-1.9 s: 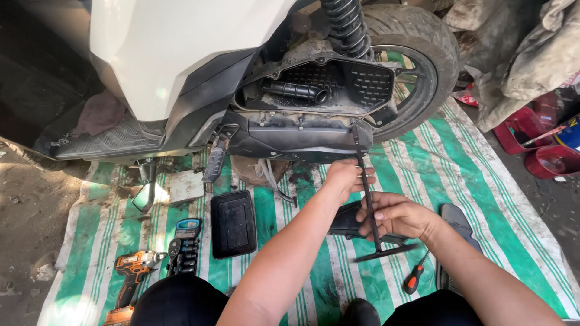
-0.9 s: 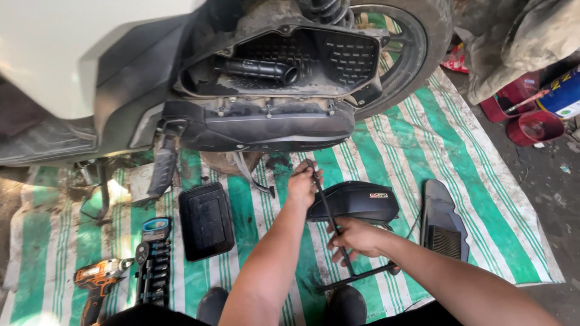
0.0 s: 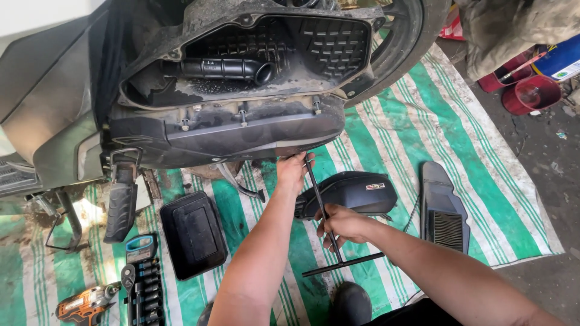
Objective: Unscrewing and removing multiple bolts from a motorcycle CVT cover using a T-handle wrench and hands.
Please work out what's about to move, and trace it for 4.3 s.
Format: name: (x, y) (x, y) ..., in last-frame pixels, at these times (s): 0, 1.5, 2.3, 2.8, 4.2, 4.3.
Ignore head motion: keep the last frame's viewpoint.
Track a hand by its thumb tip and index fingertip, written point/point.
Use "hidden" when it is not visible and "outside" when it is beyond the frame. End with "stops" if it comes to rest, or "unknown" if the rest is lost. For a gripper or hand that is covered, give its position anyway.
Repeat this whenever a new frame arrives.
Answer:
left hand: (305, 151)/(299, 148) (332, 272)/(324, 272) (328, 250)/(326, 253) (273, 245)/(272, 248) (302, 161)/(293, 155) (303, 160)/(294, 154)
right hand: (328, 229)/(317, 218) (338, 271)/(351, 276) (329, 230)/(326, 224) (329, 217)/(325, 213) (317, 230)/(311, 220) (318, 229)/(312, 219)

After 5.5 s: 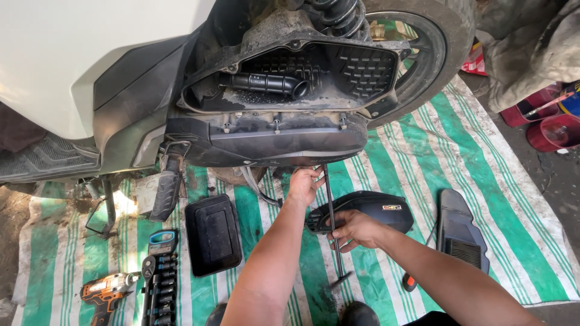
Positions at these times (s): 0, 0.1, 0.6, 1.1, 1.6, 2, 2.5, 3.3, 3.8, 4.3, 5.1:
black T-handle wrench: (332, 220) (332, 220) (335, 222) (335, 222) (335, 222) (333, 225) (332, 244) (286, 213) stops
left hand: (319, 176)/(311, 162) (319, 175)/(311, 162) (322, 175)/(313, 165) (323, 176)/(316, 163) (324, 175)/(315, 166) (324, 172)/(320, 167) (291, 183)/(296, 180) (273, 155)/(270, 153) (274, 155)/(270, 155) (270, 156)/(265, 154) (280, 191)/(285, 201)
right hand: (333, 235)/(329, 223) (329, 235)/(332, 220) (336, 237)/(331, 223) (337, 236)/(332, 223) (331, 232)/(329, 224) (328, 239)/(328, 233) (335, 256)/(331, 253) (283, 218)/(281, 208) (277, 217)/(274, 207) (278, 218)/(272, 212) (280, 213)/(276, 210)

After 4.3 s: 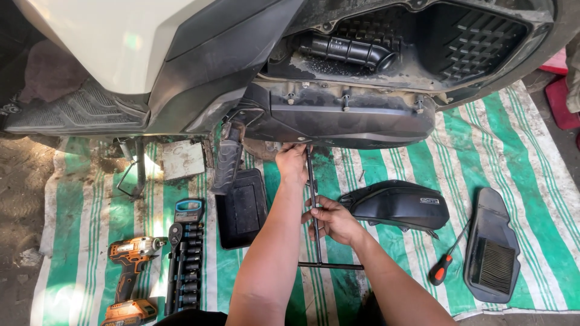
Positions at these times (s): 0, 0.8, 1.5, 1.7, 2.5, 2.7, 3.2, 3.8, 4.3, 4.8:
black T-handle wrench: (314, 206) (316, 206) (318, 215) (319, 215) (323, 221) (318, 216) (324, 214) (316, 217) (315, 222) (314, 221)
left hand: (305, 140)/(299, 138) (314, 180)/(316, 191) (318, 276)/(313, 270) (322, 277)/(314, 274) (336, 267)/(337, 261) (336, 259)/(337, 264) (273, 212)/(276, 211) (313, 153)/(302, 139) (312, 153)/(302, 151) (312, 152)/(304, 149)
right hand: (312, 210)/(305, 203) (313, 204)/(309, 200) (334, 274)/(345, 270) (328, 272)/(345, 270) (305, 295)/(316, 290) (325, 240)/(338, 228) (319, 234)/(320, 222) (313, 239)/(311, 224) (317, 237)/(310, 223) (310, 237)/(307, 224)

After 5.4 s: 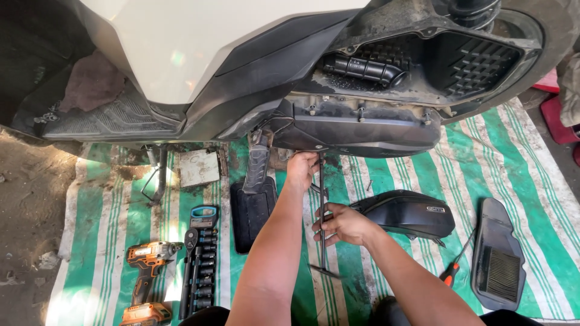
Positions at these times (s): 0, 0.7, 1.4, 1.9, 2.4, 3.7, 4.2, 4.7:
black T-handle wrench: (322, 214) (323, 213) (327, 211) (327, 212) (325, 209) (311, 264) stops
silver flange bolt: (369, 186) (369, 186) (369, 186) (369, 186) (369, 186) hidden hidden (350, 183)
silver flange bolt: hidden hidden hidden hidden hidden (326, 192) (329, 190) (280, 181)
left hand: (317, 152)/(314, 147) (319, 157)/(315, 151) (320, 158)/(317, 148) (320, 158)/(316, 147) (316, 149)/(315, 146) (333, 196)/(333, 194) (334, 183)/(339, 183) (271, 178)/(284, 161)
right hand: (322, 226)/(317, 215) (318, 223)/(319, 213) (318, 216)/(320, 214) (317, 216)/(318, 212) (315, 215)/(318, 213) (360, 190)/(368, 186) (361, 190)/(361, 187) (348, 185)/(344, 174)

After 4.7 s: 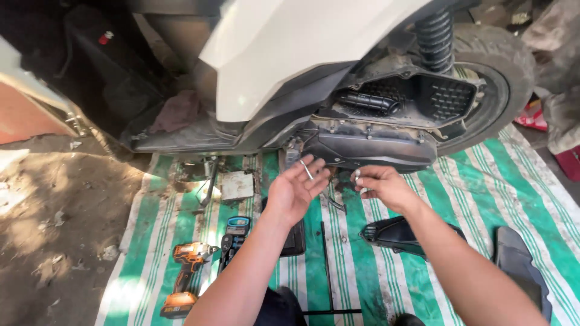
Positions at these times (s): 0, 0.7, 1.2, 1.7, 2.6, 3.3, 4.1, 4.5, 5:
silver flange bolt: (357, 175) (330, 173) (335, 181) (338, 181) (312, 191) (273, 168) (271, 173) (267, 161) (257, 149)
silver flange bolt: (306, 169) (309, 193) (305, 198) (301, 204) (310, 198) (276, 179) (275, 183) (271, 179) (261, 176)
silver flange bolt: (332, 128) (332, 128) (332, 128) (332, 128) (332, 128) (339, 130) (364, 174) (340, 235) (336, 235)
left hand: (300, 165)/(310, 156) (289, 173)/(312, 178) (319, 210)/(317, 168) (304, 186)/(303, 170) (284, 181)/(315, 171) (223, 178)/(275, 148) (229, 177)/(273, 153) (227, 173)/(270, 151) (221, 171)/(261, 150)
right hand: (357, 181)/(354, 173) (340, 186)/(340, 175) (335, 190)/(336, 186) (340, 192)/(337, 180) (359, 182)/(356, 176) (331, 133)/(342, 131) (372, 160)/(371, 159) (348, 237)/(349, 233) (337, 237)/(342, 240)

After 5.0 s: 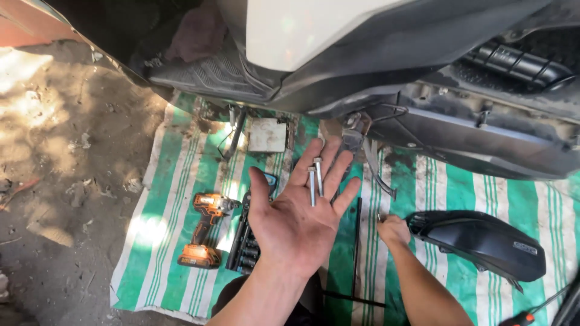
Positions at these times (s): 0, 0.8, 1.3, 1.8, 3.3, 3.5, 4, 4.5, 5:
silver flange bolt: (320, 177) (345, 185) (345, 171) (345, 165) (348, 172) (353, 174) (342, 179) (337, 179) (320, 187)
silver flange bolt: (312, 187) (338, 195) (336, 184) (337, 178) (342, 184) (346, 185) (336, 191) (332, 191) (314, 199)
silver flange bolt: (379, 216) (350, 185) (353, 172) (355, 166) (359, 173) (363, 174) (352, 182) (347, 181) (329, 190)
silver flange bolt: (483, 117) (483, 117) (483, 117) (496, 128) (336, 207) (339, 208) (328, 215) (321, 220) (301, 230)
silver flange bolt: (573, 139) (573, 139) (573, 139) (573, 139) (577, 141) (508, 138) (365, 176) (364, 174) (348, 180)
left hand: (250, 167)/(318, 142) (274, 174)/(340, 145) (295, 169)/(341, 135) (294, 165)/(339, 131) (285, 166)/(346, 135) (285, 170)/(350, 138) (278, 172)/(338, 141) (274, 173)/(335, 139) (257, 179)/(315, 145)
right hand: (379, 220)/(385, 222) (439, 193)/(437, 183) (493, 128)/(507, 126) (496, 138)/(501, 133) (565, 157)/(569, 157) (526, 154)/(528, 140) (410, 180)/(398, 163) outside/(539, 275) (422, 318)/(500, 232)

